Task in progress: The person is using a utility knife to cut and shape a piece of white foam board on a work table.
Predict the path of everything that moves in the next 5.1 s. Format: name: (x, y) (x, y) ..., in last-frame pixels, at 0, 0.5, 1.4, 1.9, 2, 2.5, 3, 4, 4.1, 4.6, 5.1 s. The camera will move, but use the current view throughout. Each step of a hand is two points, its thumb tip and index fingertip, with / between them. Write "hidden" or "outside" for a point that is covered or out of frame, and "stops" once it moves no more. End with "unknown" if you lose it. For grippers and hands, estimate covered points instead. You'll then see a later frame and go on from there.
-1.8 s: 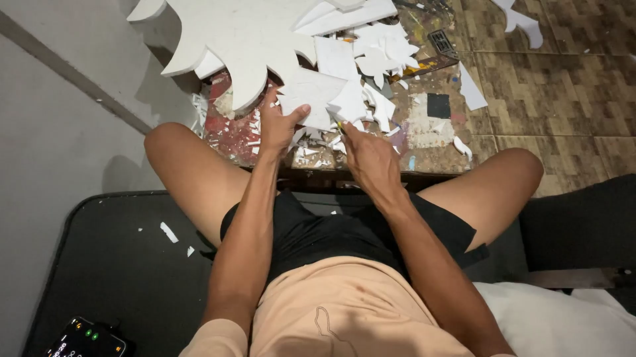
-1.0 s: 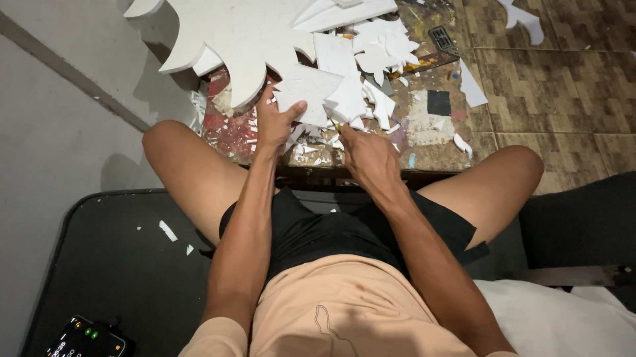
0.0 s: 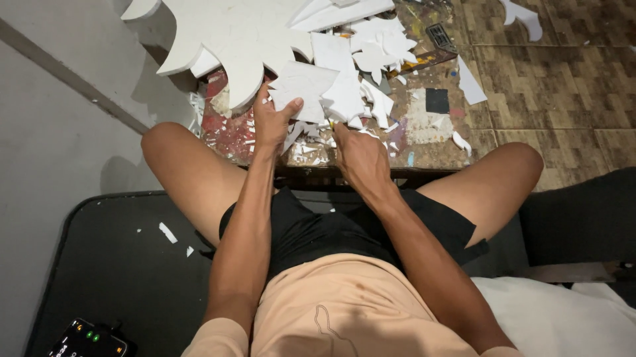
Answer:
small white leaf-shaped foam piece: (303, 89) (300, 86) (296, 83) (297, 83) (296, 83) (296, 82) (285, 81) (316, 117) (316, 117) (316, 122) (317, 122)
yellow utility knife: (332, 125) (331, 127) (331, 118) (332, 119) (330, 121) (330, 121) (357, 110) (358, 106) (361, 108) (350, 110) (346, 112)
left hand: (298, 97)/(280, 82) (297, 96)/(276, 79) (286, 95)/(267, 84) (286, 94)/(268, 84) (286, 95)/(267, 84) (287, 94)/(268, 82) (280, 93)/(266, 92) (310, 113)/(297, 111) (312, 112)/(299, 108) (316, 116)/(306, 109) (315, 117)/(305, 114)
right hand: (337, 139)/(336, 134) (334, 140)/(335, 136) (332, 133)/(332, 122) (336, 135)/(334, 126) (337, 140)/(335, 131) (337, 137)/(334, 124) (356, 118)/(353, 116) (366, 113)/(361, 110) (365, 119)/(363, 109) (353, 124)/(353, 108) (349, 127)/(348, 114)

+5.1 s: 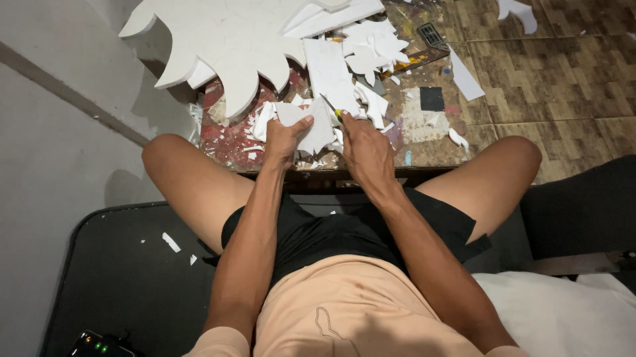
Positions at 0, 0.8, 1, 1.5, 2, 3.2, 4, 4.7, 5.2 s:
yellow utility knife: (339, 115) (338, 117) (338, 117) (336, 118) (337, 120) (338, 121) (333, 118) (356, 120) (334, 118)
right hand: (343, 130)/(342, 117) (341, 135)/(341, 125) (342, 135)/(343, 124) (341, 134)/(340, 125) (341, 132)/(338, 127) (345, 135)/(344, 134) (342, 135)/(337, 127) (360, 130)/(358, 124) (336, 128)/(333, 119)

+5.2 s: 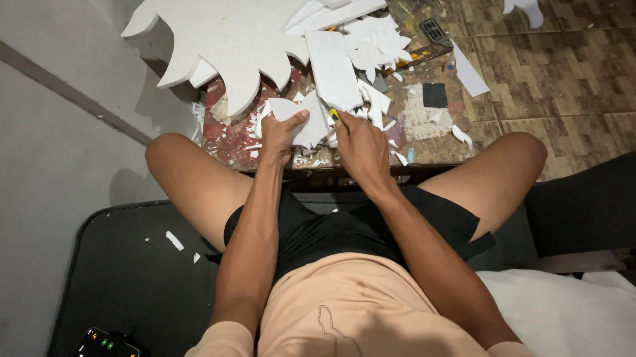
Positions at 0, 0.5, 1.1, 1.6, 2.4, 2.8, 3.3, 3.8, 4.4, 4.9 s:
right hand: (337, 124)/(334, 116) (334, 127)/(333, 120) (334, 126)/(330, 121) (335, 125)/(328, 122) (336, 126)/(333, 123) (336, 131)/(335, 130) stops

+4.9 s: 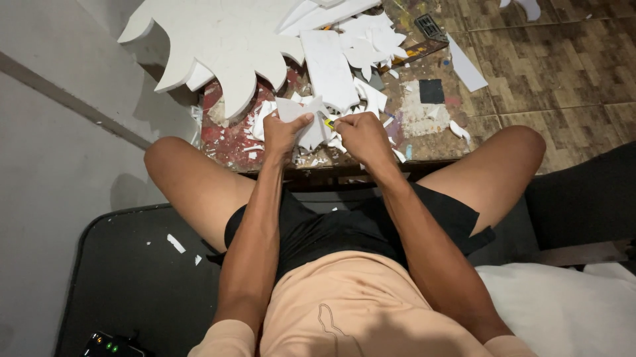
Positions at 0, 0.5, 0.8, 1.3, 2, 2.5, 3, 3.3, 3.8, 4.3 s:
yellow utility knife: (329, 124) (331, 122) (347, 112) (331, 127) (331, 128) (331, 129) (331, 129) (328, 131) (328, 130) (330, 125)
left hand: (310, 117)/(295, 116) (313, 120)/(298, 116) (301, 111)/(288, 109) (301, 115)/(288, 114) (300, 119)/(287, 117) (296, 116)/(284, 115) (298, 117)/(286, 116) (302, 118)/(290, 116) (305, 116)/(292, 113) (313, 119)/(294, 108)
right hand: (336, 129)/(331, 128) (340, 122)/(338, 124) (358, 122)/(356, 116) (341, 140)/(335, 129) (341, 140)/(336, 131) (342, 145)/(339, 139) (344, 146)/(340, 138) (339, 144)/(341, 148) (342, 143)/(343, 147) (339, 137)/(340, 141)

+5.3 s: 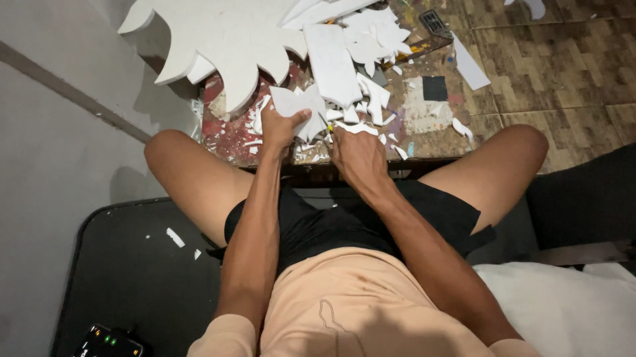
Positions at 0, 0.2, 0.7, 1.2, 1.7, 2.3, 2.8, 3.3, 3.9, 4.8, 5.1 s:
small white leaf-shaped foam piece: (302, 109) (303, 107) (300, 104) (300, 103) (294, 100) (287, 98) (311, 108) (323, 115) (322, 116) (301, 109) (299, 109)
yellow utility knife: (330, 129) (330, 128) (326, 130) (325, 131) (323, 136) (346, 122) (370, 110) (360, 96) (367, 88) (341, 133) (343, 133)
left hand: (311, 110)/(290, 100) (312, 112)/(291, 102) (310, 108)/(289, 100) (311, 107)/(289, 99) (307, 105)/(284, 98) (293, 100)/(278, 94) (314, 111)/(301, 97) (324, 117)/(313, 106) (325, 120)/(315, 107) (304, 115)/(293, 98) (303, 115)/(292, 96)
right hand: (337, 139)/(337, 144) (334, 138)/(334, 141) (332, 138)/(329, 135) (331, 141)/(329, 137) (330, 151)/(331, 151) (351, 133)/(352, 133) (370, 120)/(366, 117) (347, 98)/(351, 95) (347, 101)/(356, 96) (339, 120)/(329, 126) (338, 118)/(325, 126)

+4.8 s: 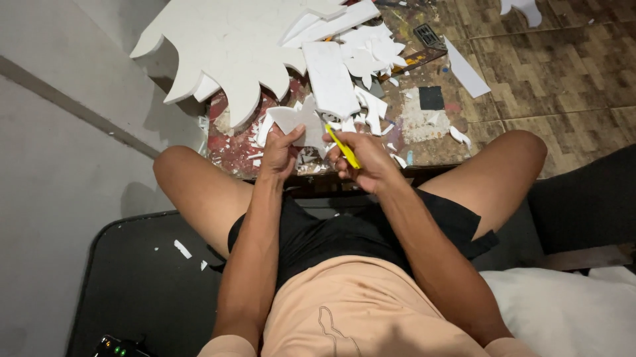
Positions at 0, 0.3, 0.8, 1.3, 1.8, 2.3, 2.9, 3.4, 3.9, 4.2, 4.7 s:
small white leaf-shaped foam piece: (301, 122) (299, 122) (299, 122) (297, 121) (304, 125) (307, 124) (307, 124) (307, 126) (312, 127) (318, 131) (309, 127)
yellow utility knife: (339, 144) (340, 144) (335, 140) (333, 145) (362, 127) (336, 120) (336, 121) (334, 121) (351, 102) (351, 108) (347, 122)
left hand: (304, 128)/(293, 112) (303, 128)/(292, 111) (304, 128)/(292, 110) (303, 128)/(291, 111) (304, 127)/(293, 114) (309, 125)/(295, 113) (309, 124)/(295, 112) (308, 127)/(296, 116) (317, 129)/(304, 117) (323, 132)/(311, 120) (306, 129)/(295, 120)
right hand: (336, 132)/(327, 138) (335, 130)/(323, 138) (331, 128)/(320, 136) (328, 134)/(318, 141) (361, 116)/(351, 120) (338, 133)/(335, 125) (337, 135)/(336, 132) (334, 131)/(336, 137) (351, 111)/(352, 110) (344, 115)/(348, 112) (343, 133)/(343, 123)

